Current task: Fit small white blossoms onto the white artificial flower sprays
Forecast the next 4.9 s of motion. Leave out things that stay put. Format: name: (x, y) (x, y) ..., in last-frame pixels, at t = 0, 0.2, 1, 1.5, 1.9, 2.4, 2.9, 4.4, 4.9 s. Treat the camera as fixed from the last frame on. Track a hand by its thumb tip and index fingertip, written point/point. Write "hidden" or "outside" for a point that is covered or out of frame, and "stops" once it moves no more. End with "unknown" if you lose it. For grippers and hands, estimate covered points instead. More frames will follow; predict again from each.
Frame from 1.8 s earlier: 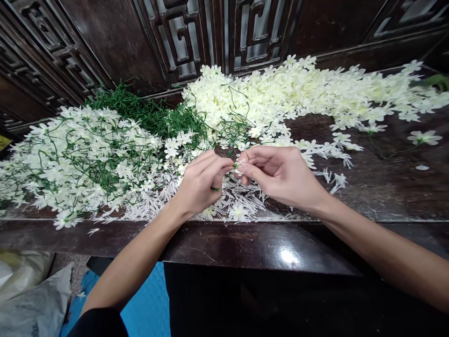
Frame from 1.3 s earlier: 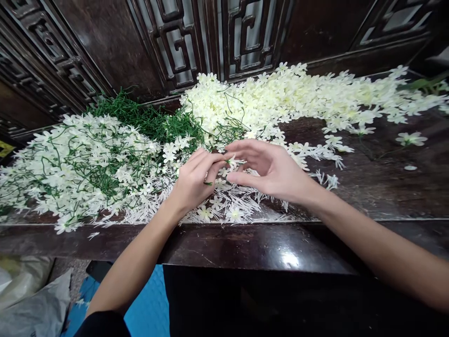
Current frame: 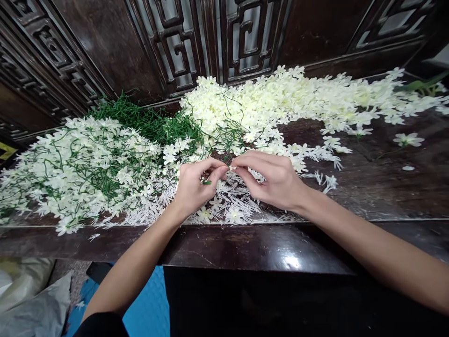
thin green flower stem: (208, 182) (209, 185) (187, 152) (187, 146) hidden hidden hidden hidden hidden
small white blossom: (232, 168) (232, 170) (197, 194) (194, 186) hidden hidden hidden hidden hidden
left hand: (227, 168)/(231, 174) (226, 170)/(231, 174) (195, 137)/(203, 135) (197, 143)/(192, 136) (219, 162)/(221, 151) (225, 166)/(226, 163) (228, 169)/(230, 162) (227, 168)/(226, 161) (226, 167)/(225, 160)
right hand: (238, 171)/(225, 174) (235, 173)/(228, 177) (232, 168)/(228, 164) (236, 171)/(226, 170) (233, 166)/(227, 161) (231, 169)/(227, 161) (227, 180)/(223, 168) (235, 169)/(231, 167) (234, 168)/(231, 168)

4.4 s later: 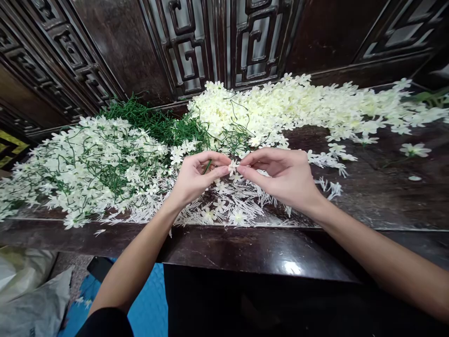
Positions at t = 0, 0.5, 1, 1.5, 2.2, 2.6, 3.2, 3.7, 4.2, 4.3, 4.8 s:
thin green flower stem: hidden hidden hidden hidden (222, 157) (230, 165) (233, 170) (233, 174) (232, 179) stops
small white blossom: (233, 168) (232, 164) (234, 170) (234, 168) (243, 159) (244, 160) (241, 168) (238, 174) (238, 179) stops
left hand: (233, 170)/(233, 163) (232, 169)/(231, 162) (235, 171)/(236, 167) (237, 171)/(229, 163) (226, 162)/(228, 155) (231, 167)/(233, 174) (231, 171)/(232, 176) (225, 171)/(232, 182) (227, 175)/(228, 188) stops
right hand: (241, 171)/(238, 169) (241, 170)/(238, 170) (241, 171)/(237, 172) (233, 182)/(232, 155) (242, 163)/(241, 164) (243, 165)/(241, 165) (243, 169)/(235, 172) (245, 174)/(235, 178) (242, 178)/(237, 184) stops

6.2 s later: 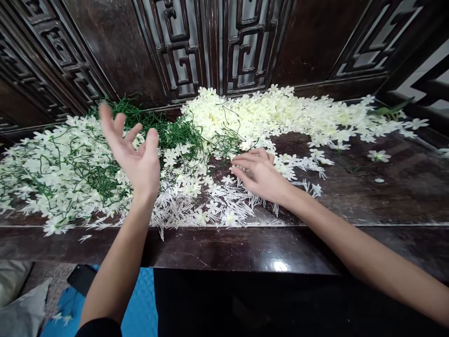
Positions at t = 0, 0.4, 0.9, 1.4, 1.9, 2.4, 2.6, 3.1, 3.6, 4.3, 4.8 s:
thin green flower stem: hidden (228, 162) (197, 144) hidden hidden hidden hidden hidden hidden hidden hidden
right hand: (234, 169)/(228, 167) (235, 170)/(225, 168) (231, 185)/(220, 178) (229, 178)/(225, 164) (233, 165)/(229, 164) (234, 179)/(225, 175) (231, 177)/(227, 177) (232, 177)/(227, 176) (228, 186)/(225, 182) (228, 191)/(219, 181) (231, 177)/(224, 178)

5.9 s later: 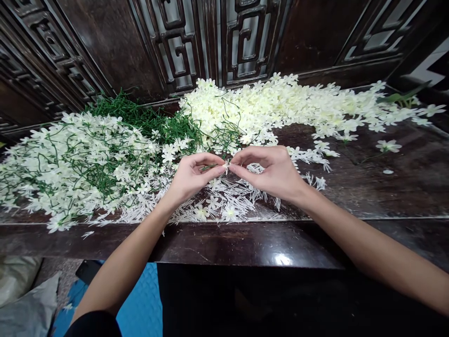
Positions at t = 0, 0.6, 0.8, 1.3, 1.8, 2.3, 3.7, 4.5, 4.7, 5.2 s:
thin green flower stem: hidden hidden hidden hidden (220, 158) (223, 161) (222, 171) (223, 174) (223, 175) (224, 179)
small white blossom: (227, 167) (226, 170) (226, 169) (229, 168) (233, 163) (233, 164) (229, 168) (227, 174) (227, 175) (228, 179)
left hand: (229, 171)/(227, 166) (228, 174)/(227, 169) (226, 173)/(224, 168) (228, 171)/(224, 165) (218, 161)/(222, 157) (219, 163)/(224, 161) (223, 167)/(225, 176) (222, 173)/(224, 182) (222, 174)/(224, 183) (227, 179)/(225, 187)
right hand: (232, 169)/(226, 167) (230, 171)/(228, 168) (228, 179)/(226, 169) (227, 173)/(226, 172) (231, 164)/(233, 167) (231, 164)/(232, 166) (230, 169)/(226, 172) (235, 174)/(221, 176) (235, 175)/(221, 179) (230, 180)/(225, 184)

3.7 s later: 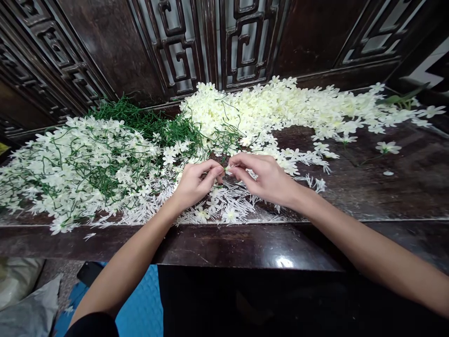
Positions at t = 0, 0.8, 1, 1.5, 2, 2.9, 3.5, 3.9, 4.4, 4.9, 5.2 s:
thin green flower stem: (222, 173) (223, 176) (223, 177) (224, 181) (224, 175) (193, 150) hidden hidden hidden hidden hidden
small white blossom: (229, 170) (227, 176) (227, 177) (228, 181) (228, 172) hidden hidden hidden hidden hidden hidden
small white blossom: hidden hidden hidden hidden hidden (215, 184) (216, 179) (216, 175) (220, 173) (217, 167) (224, 170)
tiny flower stamen pin: hidden hidden hidden hidden hidden hidden (224, 171) (224, 171) (228, 172) (233, 172) (226, 169)
left hand: (223, 169)/(225, 178) (222, 175)/(224, 184) (222, 176)/(224, 185) (227, 181)/(225, 189) (226, 175)/(226, 180) (202, 150)/(195, 142) (221, 180)/(221, 180) (218, 171)/(217, 174) (223, 167)/(220, 172) (219, 162)/(218, 168) (226, 167)/(226, 169)
right hand: (229, 171)/(226, 174) (235, 176)/(221, 178) (234, 177)/(221, 181) (230, 182)/(224, 186) (230, 176)/(227, 180) (225, 182)/(223, 183) (231, 178)/(225, 179) (230, 175)/(225, 176) (225, 183)/(213, 180) (232, 178)/(222, 174) (232, 171)/(224, 170)

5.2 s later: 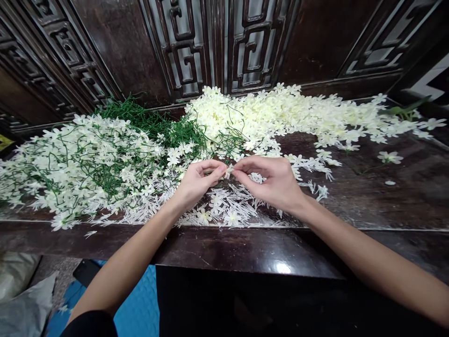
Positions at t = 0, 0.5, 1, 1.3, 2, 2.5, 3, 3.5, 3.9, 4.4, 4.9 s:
thin green flower stem: hidden hidden hidden hidden hidden (212, 171) (219, 169) (226, 167) (228, 172) (228, 174) (229, 176)
left hand: (231, 169)/(231, 171) (233, 175)/(229, 168) (232, 173)/(231, 166) (233, 172)/(228, 164) (214, 156)/(217, 153) (214, 157)/(217, 152) (235, 179)/(234, 164) (224, 165)/(229, 168) (229, 169)/(232, 177) (230, 173)/(231, 182) (231, 175)/(232, 182)
right hand: (237, 173)/(229, 173) (237, 170)/(227, 173) (237, 174)/(229, 175) (233, 179)/(230, 173) (233, 171)/(233, 173) (225, 183)/(226, 181) (230, 174)/(231, 173) (236, 170)/(234, 170) (236, 171)/(232, 174) (239, 174)/(231, 176) (239, 176)/(231, 180)

